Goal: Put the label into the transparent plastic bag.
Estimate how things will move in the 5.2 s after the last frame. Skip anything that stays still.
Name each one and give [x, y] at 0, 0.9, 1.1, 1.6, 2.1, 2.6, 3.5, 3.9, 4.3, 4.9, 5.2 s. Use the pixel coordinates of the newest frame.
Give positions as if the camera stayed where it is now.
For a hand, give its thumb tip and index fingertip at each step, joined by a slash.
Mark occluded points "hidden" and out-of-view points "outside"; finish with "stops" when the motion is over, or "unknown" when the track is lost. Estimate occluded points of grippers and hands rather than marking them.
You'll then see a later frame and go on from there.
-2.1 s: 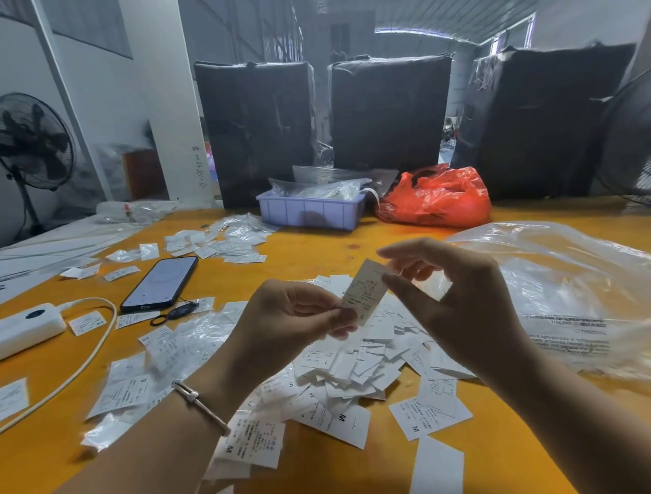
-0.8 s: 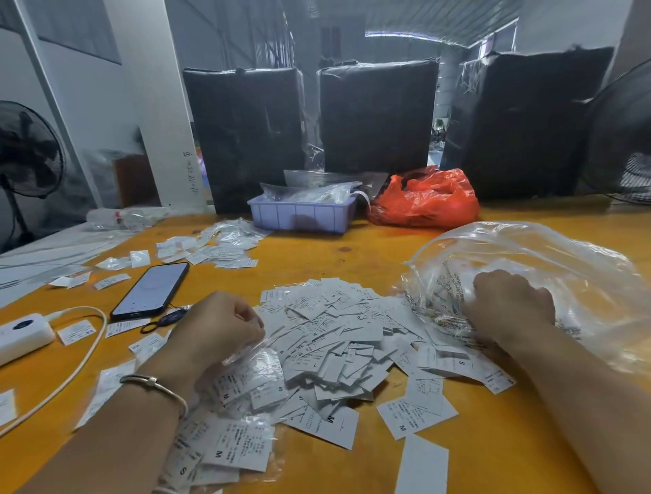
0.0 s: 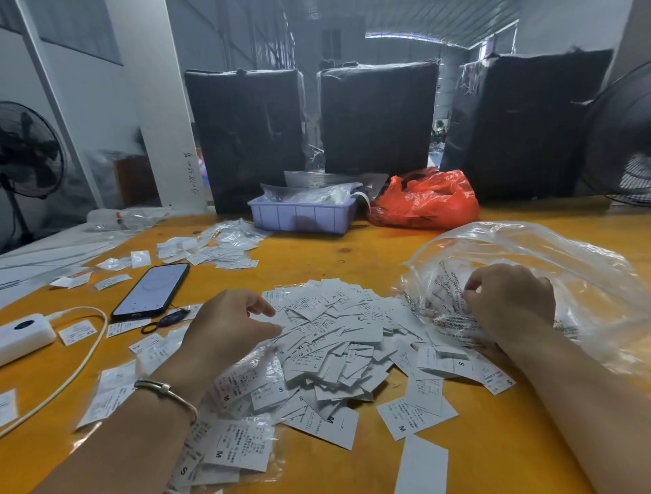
small transparent plastic bag: hidden [336, 343] [327, 327] [331, 308] [344, 315] [307, 300] [321, 311] [323, 312] [332, 313] [330, 309] [312, 291]
white printed label: hidden hidden hidden hidden hidden hidden [377, 293] [379, 283] [386, 267] [368, 271] [382, 270]
left hand: [282, 325]/[275, 309] [344, 341]/[344, 321] [334, 320]/[328, 324] [339, 323]/[322, 329] [331, 335]/[335, 330] [304, 302]/[291, 304] [311, 317]/[317, 313] [328, 318]/[316, 318] [336, 326]/[324, 321] [338, 318]/[327, 317] [310, 293]/[300, 288]
right hand: [480, 286]/[470, 291] [347, 325]/[334, 322] [339, 333]/[334, 292] [349, 317]/[349, 298] [364, 295]/[366, 295] [366, 335]/[358, 325] [381, 302]/[381, 285] [385, 281]/[381, 280] [379, 284]/[380, 279] [380, 266]/[377, 276] [390, 266]/[385, 275]

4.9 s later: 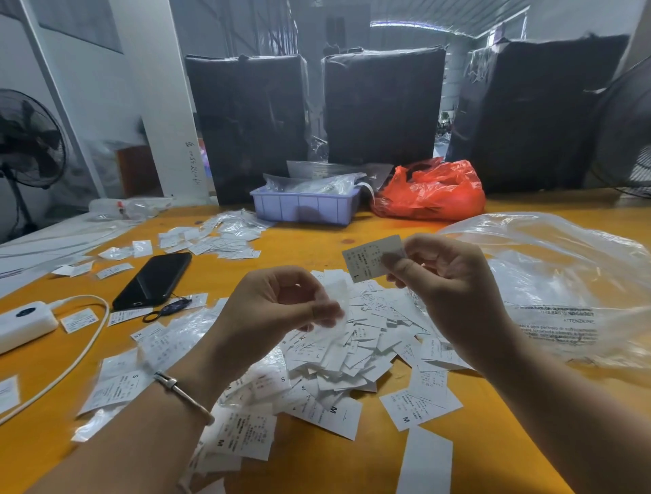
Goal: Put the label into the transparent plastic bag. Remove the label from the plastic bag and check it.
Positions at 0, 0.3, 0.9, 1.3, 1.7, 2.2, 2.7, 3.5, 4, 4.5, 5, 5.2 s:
small transparent plastic bag: [334, 297] [315, 279] [323, 293] [334, 304] [337, 308] [332, 308] [334, 306] [333, 317] [330, 319] [329, 312] [241, 356] [243, 365]
white printed label: [373, 259] [388, 258] [384, 261] [385, 258] [368, 261] [372, 271] [375, 265] [356, 298] [331, 319] [327, 318] [237, 368] [239, 371]
left hand: [342, 306]/[331, 306] [313, 281]/[303, 276] [322, 314]/[310, 298] [341, 310]/[342, 300] [343, 315]/[341, 293] [345, 312]/[343, 280] [343, 312]/[344, 281] [343, 315]/[343, 294] [344, 315]/[342, 291] [329, 292]/[330, 297] [256, 313]/[255, 316] [258, 318]/[256, 309]
right hand: [386, 254]/[382, 265] [396, 254]/[390, 263] [393, 258]/[387, 267] [392, 256]/[387, 262] [377, 260]/[375, 268] [383, 265]/[383, 281] [387, 260]/[384, 274] [363, 291]/[367, 302] [350, 298]/[341, 292] [366, 291]/[362, 281] [469, 292]/[488, 285] [481, 286]/[481, 284]

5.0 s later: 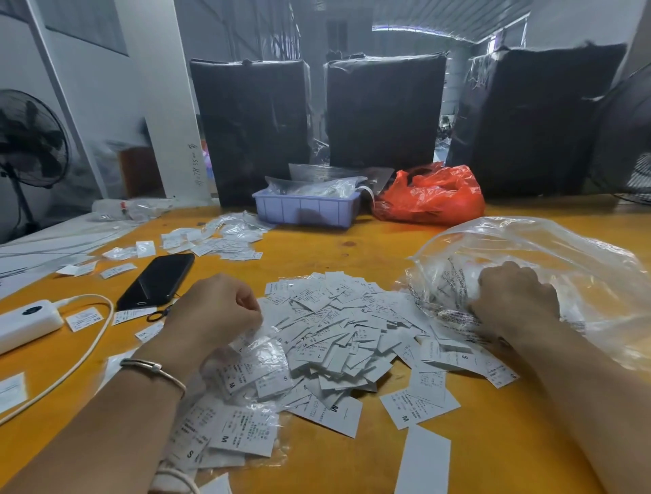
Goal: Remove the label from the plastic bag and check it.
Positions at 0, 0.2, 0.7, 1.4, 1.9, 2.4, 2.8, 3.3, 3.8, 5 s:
small transparent plastic bag: hidden hidden hidden [349, 305] [321, 289] [309, 281] [316, 289] [319, 291] [320, 289] [315, 288]
left hand: [259, 314]/[258, 318] [260, 320]/[259, 311] [296, 307]/[296, 307] [341, 304]/[342, 294] [316, 287]/[309, 291] [315, 293]/[315, 275] [319, 292]/[314, 286] [318, 296]/[320, 290] [318, 294]/[319, 290] [310, 293]/[306, 288]
right hand: [468, 296]/[487, 290] [480, 290]/[480, 289] [479, 281]/[472, 290] [372, 303]/[367, 306] [380, 323]/[373, 308] [357, 329]/[351, 288] [323, 341]/[316, 303] [312, 352]/[306, 343] [307, 356]/[303, 345] [310, 376]/[315, 359]

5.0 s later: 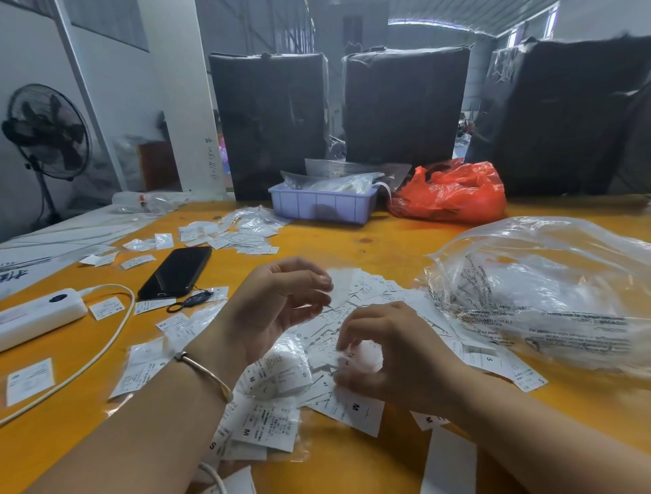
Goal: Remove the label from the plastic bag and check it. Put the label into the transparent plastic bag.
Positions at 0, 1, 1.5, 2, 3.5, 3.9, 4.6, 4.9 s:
small transparent plastic bag: [336, 283] [336, 292] [341, 298] [355, 308] [356, 318] [354, 317] [346, 331] [305, 318]
white printed label: hidden [356, 335] [405, 274] [415, 269] [381, 292] [370, 295] [344, 335] [303, 322]
left hand: [330, 288]/[327, 283] [330, 303]/[330, 284] [336, 294]/[327, 288] [353, 309]/[347, 299] [364, 319]/[360, 314] [370, 315]/[365, 308] [363, 312]/[363, 306] [326, 298]/[323, 289]
right hand: [330, 372]/[334, 355] [360, 327]/[355, 327] [411, 276]/[410, 256] [403, 278]/[422, 237] [405, 283]/[387, 247] [394, 278]/[385, 272] [374, 303]/[358, 301] [455, 273]/[435, 268]

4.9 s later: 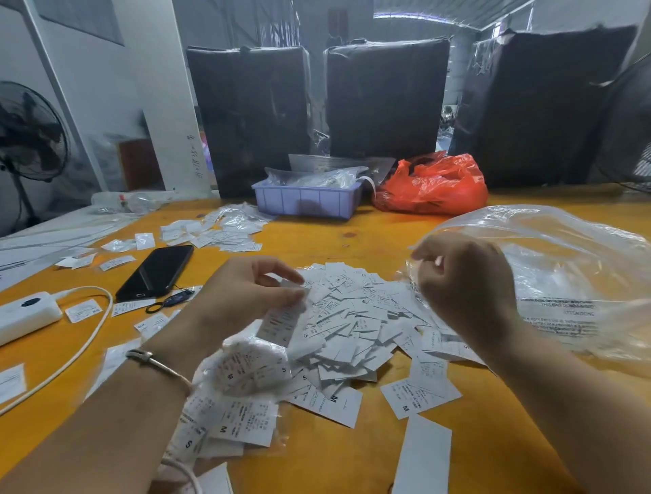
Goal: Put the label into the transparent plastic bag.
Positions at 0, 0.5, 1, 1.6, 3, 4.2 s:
small transparent plastic bag: [284, 313] [242, 350] [245, 354] hidden hidden hidden
white printed label: [282, 317] [242, 359] [243, 361] hidden hidden hidden
small transparent plastic bag: hidden hidden hidden [337, 314] [304, 281] [309, 286]
left hand: [305, 292]/[303, 283] [255, 320]/[253, 318] [284, 291]/[276, 279] [346, 324]/[350, 303] [298, 276]/[296, 277] [303, 280]/[302, 282]
right hand: [431, 263]/[413, 259] [475, 282]/[490, 274] [484, 253]/[480, 258] [346, 304]/[341, 303] [333, 325]/[330, 282] [345, 307]/[334, 305]

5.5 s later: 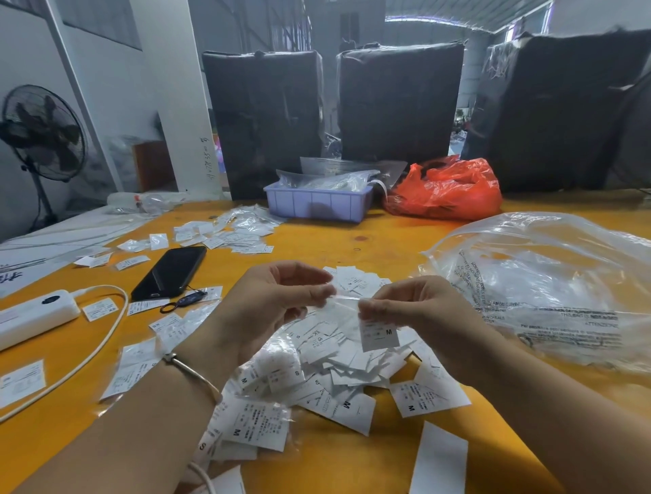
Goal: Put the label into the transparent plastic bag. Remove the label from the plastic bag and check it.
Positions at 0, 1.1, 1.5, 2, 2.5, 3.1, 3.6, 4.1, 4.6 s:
small transparent plastic bag: [343, 304] [348, 303] [350, 298] [351, 296] [355, 302] [353, 300] [338, 275] [357, 337] [363, 296]
white printed label marked M: [378, 328] [358, 326] [366, 314] [404, 261] [389, 255] [385, 265] [357, 303] [372, 316] [425, 228]
left hand: [332, 296]/[332, 283] [349, 310]/[341, 306] [353, 297]/[352, 308] [346, 299]/[338, 301] [353, 312]/[345, 308] [358, 312]/[344, 303] [331, 272]/[332, 269] [366, 335]/[357, 334] [351, 300]/[346, 298]
right hand: [361, 308]/[360, 317] [353, 313]/[353, 312] [362, 295]/[361, 303] [407, 262]/[416, 221] [404, 253]/[415, 207] [404, 256]/[406, 214] [350, 288]/[353, 307] [360, 298]/[366, 308] [435, 226]/[447, 187]

